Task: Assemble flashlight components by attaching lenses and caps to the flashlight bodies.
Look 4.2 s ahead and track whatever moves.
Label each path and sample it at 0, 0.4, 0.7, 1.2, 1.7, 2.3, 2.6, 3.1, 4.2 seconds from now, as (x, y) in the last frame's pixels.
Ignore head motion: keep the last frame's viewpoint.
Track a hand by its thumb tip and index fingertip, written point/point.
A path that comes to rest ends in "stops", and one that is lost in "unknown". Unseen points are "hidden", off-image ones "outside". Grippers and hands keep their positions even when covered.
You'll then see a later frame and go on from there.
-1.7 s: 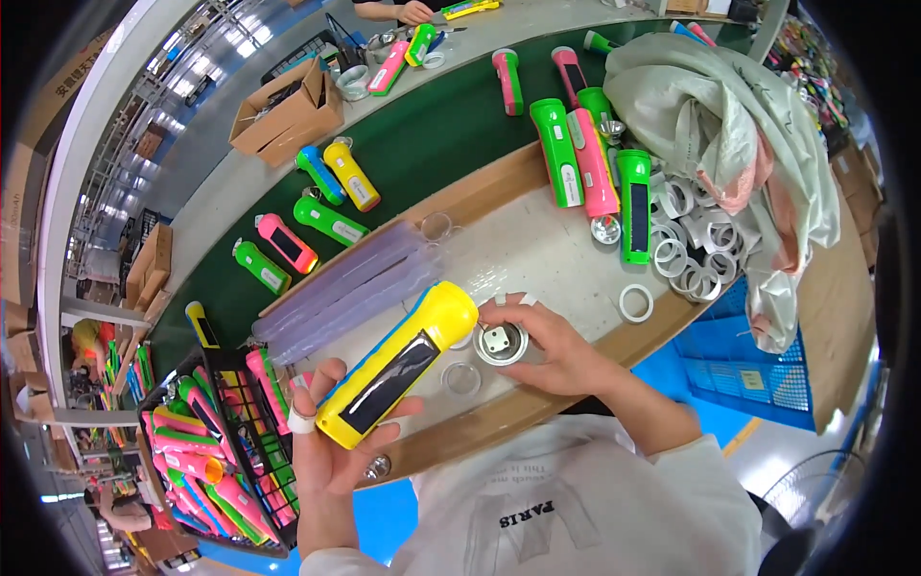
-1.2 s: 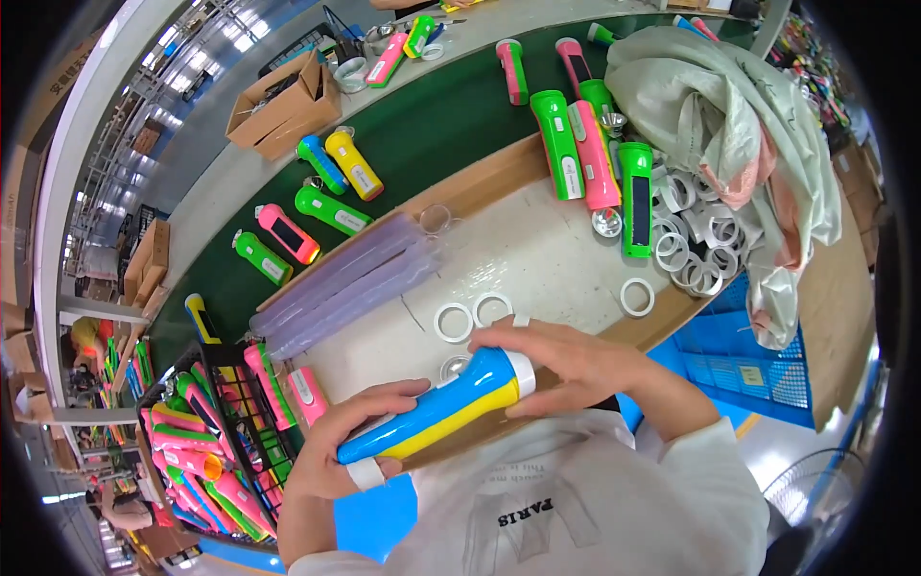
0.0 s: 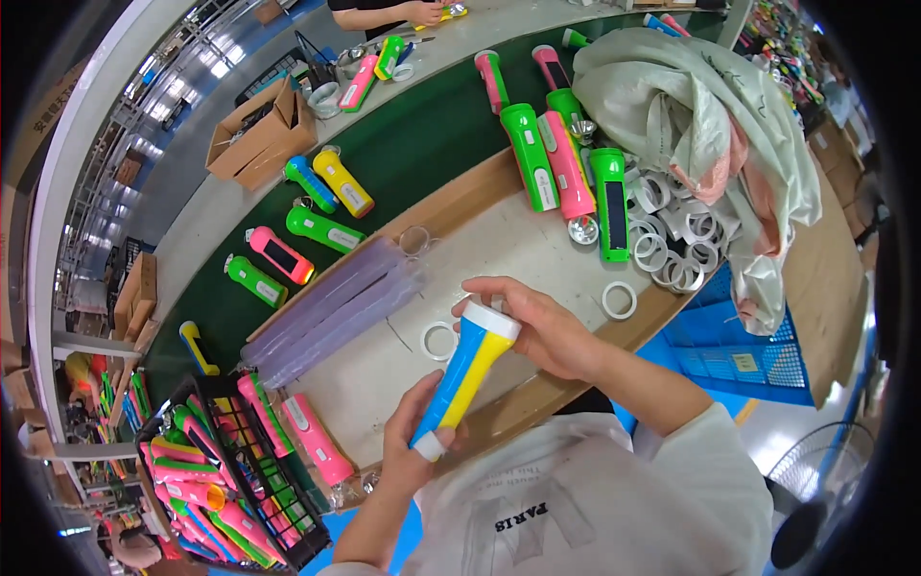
blue and yellow flashlight: (460, 377) (473, 383) (499, 353) (506, 76) stops
white ring cap: (491, 320) (481, 322) (510, 298) (494, 55) stops
yellow and pink flashlight: (343, 183) (343, 183) (343, 183) (343, 183) (343, 183) (372, 170) (429, 247) (451, 281) (459, 329)
white ring cap: (619, 300) (619, 300) (619, 300) (601, 290) (483, 238) (494, 221) (497, 223) (495, 229) (496, 287)
left hand: (451, 429)/(446, 379) (471, 416)/(474, 390) (500, 396)/(476, 359) (434, 254)/(431, 223) (463, 225)/(466, 223) (367, 232)/(377, 213) (393, 350)/(419, 320) (411, 382)/(441, 336) (441, 388)/(452, 346)
right hand: (509, 288)/(465, 290) (488, 313)/(462, 305) (490, 303)/(482, 281) (594, 317)/(607, 303) (501, 214)/(470, 233) (512, 200)/(487, 221) (517, 197)/(480, 211) (515, 196)/(477, 201) (505, 244)/(464, 262)

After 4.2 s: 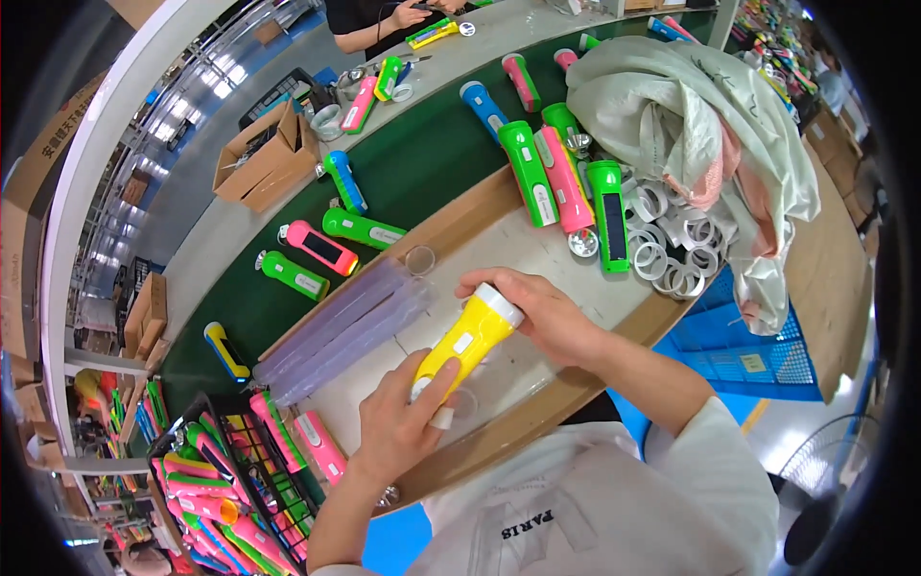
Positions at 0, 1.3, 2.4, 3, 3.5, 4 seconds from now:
yellow and pink flashlight: (463, 346) (499, 348) (519, 104) stops
white ring cap: (499, 304) (509, 296) (497, 89) stops
blue and green flashlight: (344, 181) (344, 181) (344, 181) (344, 181) (344, 181) (384, 147)
white ring cap: hidden hidden hidden (509, 295) (490, 272) (494, 262)
white ring cap: hidden hidden hidden (499, 268) (482, 273) (466, 277)
left hand: (448, 402)/(458, 361) (509, 409)/(482, 363) (439, 268)/(437, 248) (410, 300)/(424, 289) (466, 267)/(466, 260) (400, 187)/(401, 175)
right hand: (507, 262)/(469, 281) (503, 301)/(491, 286) (655, 293)/(670, 272) (497, 314)/(519, 291) (490, 304)/(492, 242) (490, 298)/(489, 235)

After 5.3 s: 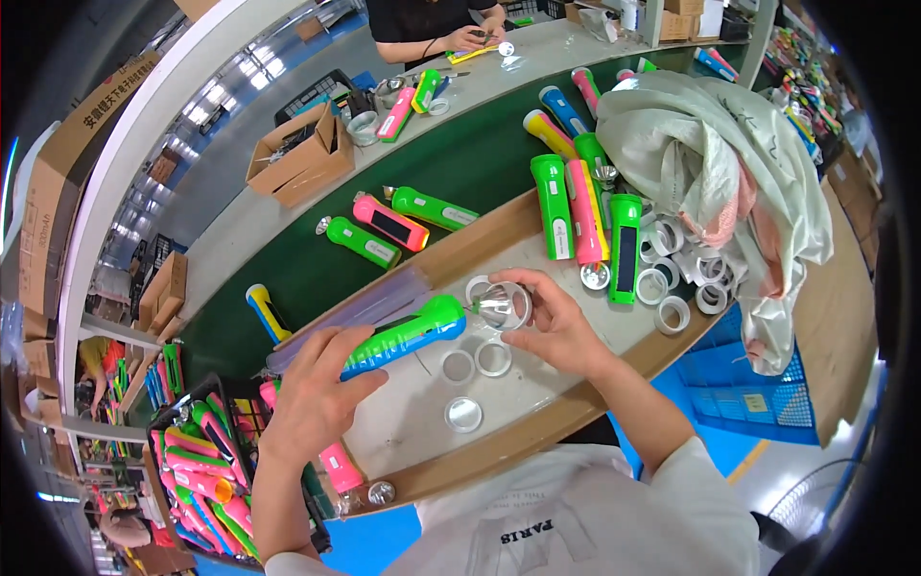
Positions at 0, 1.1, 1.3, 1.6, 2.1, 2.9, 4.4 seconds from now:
blue and green flashlight: (399, 338) (408, 396) (387, 385) (416, 392) (434, 409) (474, 379) (473, 394)
white ring cap: (507, 305) (507, 351) (502, 352) (502, 353) (514, 378) (523, 346) (499, 342)
left hand: (351, 394)/(380, 376) (372, 438)/(373, 393) (344, 428)/(345, 377) (355, 446)/(384, 391) (416, 445)/(415, 394) (447, 421)/(446, 376) (437, 404)/(469, 409)
right hand: (509, 344)/(500, 278) (503, 395)/(491, 327) (499, 397)/(484, 322) (493, 394)/(482, 321) (507, 387)/(476, 354) (509, 306)/(481, 338) (500, 317)/(469, 308)

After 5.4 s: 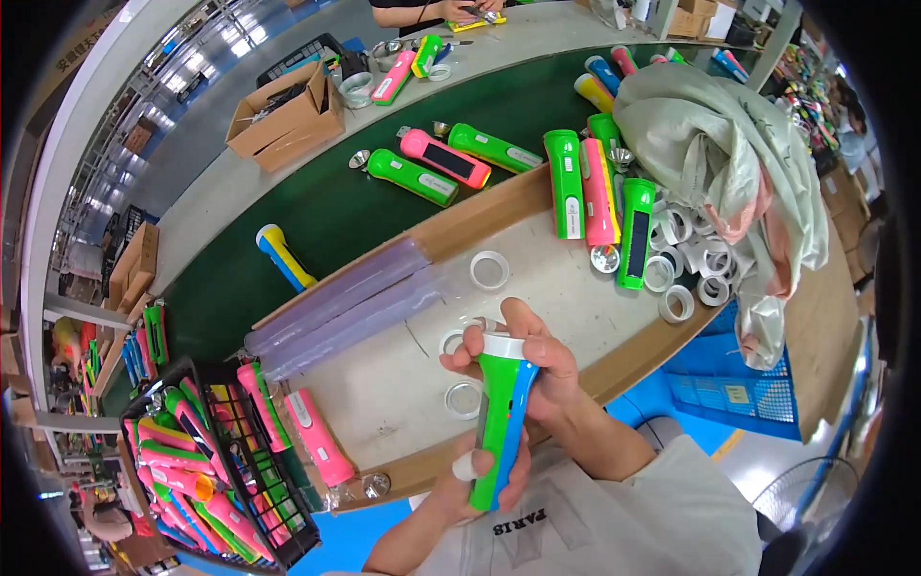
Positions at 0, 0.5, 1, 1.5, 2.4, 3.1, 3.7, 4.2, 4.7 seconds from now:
blue and green flashlight: (501, 420) (492, 383) (510, 432) (430, 299) (360, 186) stops
white ring cap: (507, 347) (493, 317) (530, 361) (440, 241) (374, 154) stops
white ring cap: (489, 269) (489, 269) (489, 269) (489, 269) (489, 269) (512, 294) (530, 314) (529, 310) (552, 310)
pink and yellow solar flashlight: (445, 158) (445, 158) (445, 158) (445, 158) (425, 128) (562, 242) (558, 263) stops
green and yellow flashlight: (412, 177) (412, 177) (412, 177) (412, 177) (423, 158) (515, 228) (521, 235) (521, 235) (513, 236)
green and yellow flashlight: (494, 148) (494, 148) (494, 148) (494, 148) (468, 162) (546, 211) (569, 241) stops
left hand: (490, 462)/(523, 434) (504, 417)/(505, 403) (467, 468)/(532, 458) (445, 335)/(425, 313) (427, 142)/(425, 147) (494, 289)/(509, 225) (503, 273)/(504, 250) (470, 267)/(460, 262) (515, 273)/(492, 220)
right hand: (533, 352)/(520, 339) (497, 317)/(492, 306) (567, 357)/(534, 355) (486, 246)/(490, 226) (431, 145)/(437, 152) (554, 250)/(577, 204) (551, 272)/(509, 282) (558, 264)/(518, 287) (588, 267)/(536, 285)

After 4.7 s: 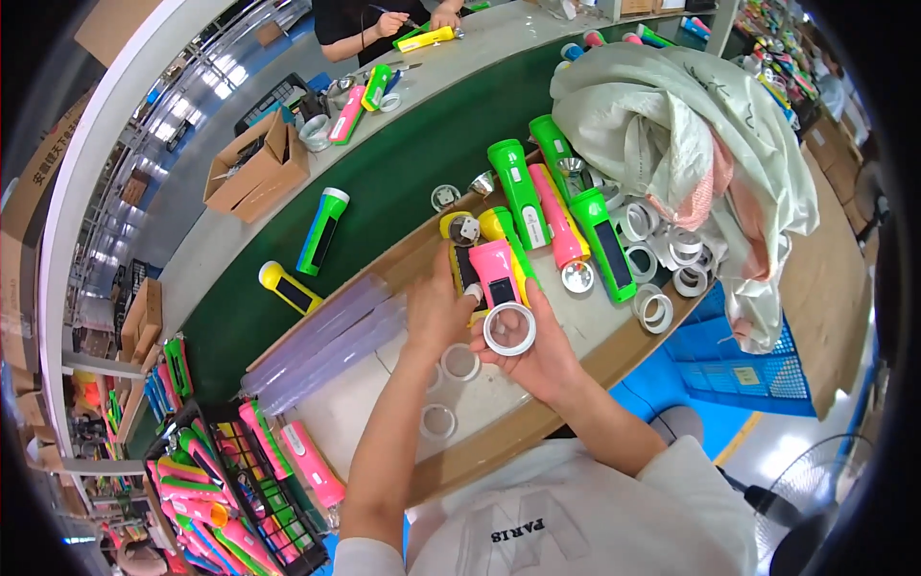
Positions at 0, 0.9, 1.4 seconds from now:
white ring cap: (509, 328) (497, 328) (489, 357)
green and yellow flashlight: (463, 259) (425, 404) (443, 406)
left hand: (475, 295)/(446, 246) (407, 441)/(408, 391) (430, 445)/(434, 399)
right hand: (538, 280)/(484, 307) (520, 294)/(480, 298) (495, 368)/(459, 337)

